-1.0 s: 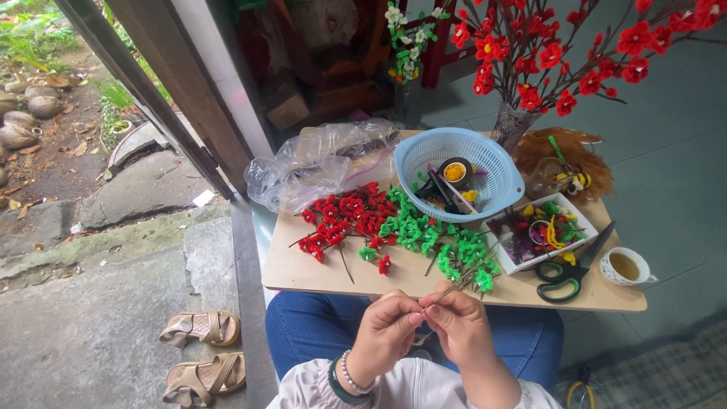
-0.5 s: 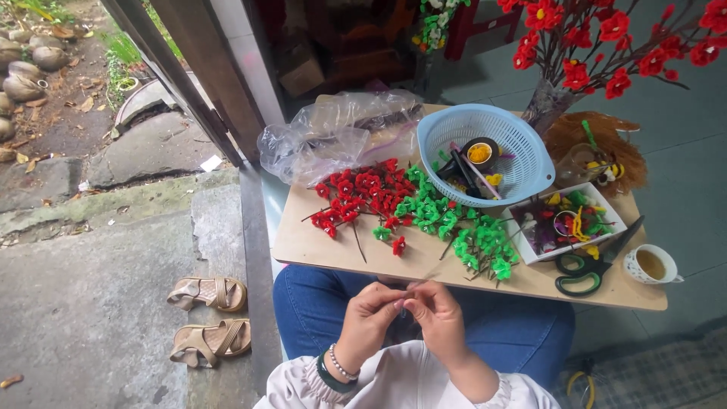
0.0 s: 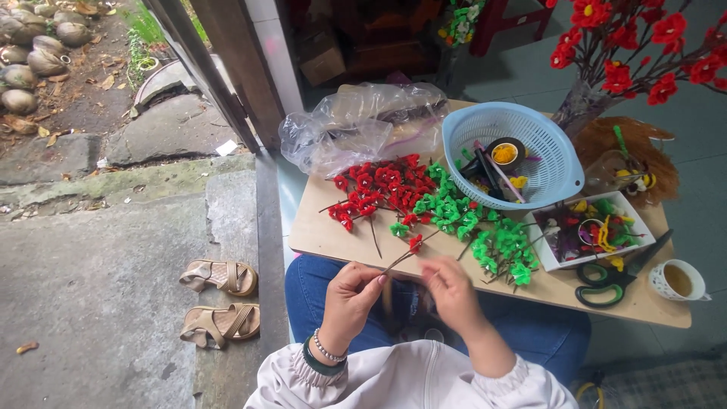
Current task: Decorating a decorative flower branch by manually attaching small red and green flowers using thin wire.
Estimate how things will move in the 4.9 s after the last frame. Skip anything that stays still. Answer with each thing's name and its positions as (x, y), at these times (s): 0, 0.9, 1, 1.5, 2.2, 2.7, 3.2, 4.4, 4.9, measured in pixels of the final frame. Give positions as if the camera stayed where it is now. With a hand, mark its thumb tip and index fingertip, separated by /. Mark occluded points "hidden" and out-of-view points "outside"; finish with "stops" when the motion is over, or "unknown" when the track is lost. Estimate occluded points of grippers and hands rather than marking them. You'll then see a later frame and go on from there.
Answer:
thin brown wire stem: (389, 268) (406, 303) (408, 304) (418, 311) (421, 286) (449, 292) (448, 287) (459, 293) (467, 314)
small red flower: (416, 242) (425, 294) (426, 295) (430, 303) (417, 281) (438, 295) (449, 294) (459, 279) (467, 306)
left hand: (384, 277)/(387, 278) (410, 306)/(406, 304) (412, 308)/(405, 307) (416, 318)/(416, 311) (407, 300)/(407, 299) (423, 313)/(425, 311) (426, 307)/(423, 309) (450, 303)/(456, 300) (441, 322)/(451, 319)
right hand: (426, 272)/(419, 264) (426, 285)/(422, 281) (427, 284)/(423, 281) (427, 291)/(422, 292) (412, 297)/(406, 287) (433, 310)/(432, 301) (435, 307)/(429, 299) (449, 293)/(453, 294) (454, 328)/(444, 312)

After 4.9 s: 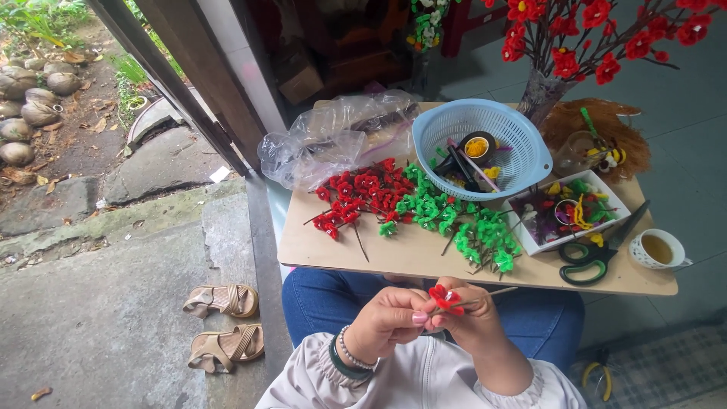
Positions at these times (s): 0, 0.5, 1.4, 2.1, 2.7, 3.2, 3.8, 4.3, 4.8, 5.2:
thin brown wire stem: (448, 307) (438, 280) (438, 269) (445, 279) (433, 273) (439, 286) (454, 287) (456, 283) (466, 277) (465, 299)
small red flower: (445, 299) (448, 279) (452, 264) (457, 269) (437, 255) (447, 273) (469, 273) (469, 262) (478, 266) (484, 294)
left hand: (425, 318)/(434, 314) (415, 286)/(425, 289) (420, 278)/(431, 266) (435, 283)/(438, 291) (417, 273)/(422, 267) (433, 298)/(431, 298) (436, 300)/(443, 301) (439, 301)/(442, 300) (443, 298)/(446, 298) (442, 310)/(446, 319)
right hand: (435, 321)/(426, 307) (427, 287)/(432, 289) (437, 276)/(440, 284) (440, 281)/(433, 277) (426, 277)/(427, 272) (437, 288)/(432, 282) (449, 286)/(442, 285) (448, 282)/(450, 286) (454, 284)/(453, 292) (457, 309)/(450, 304)

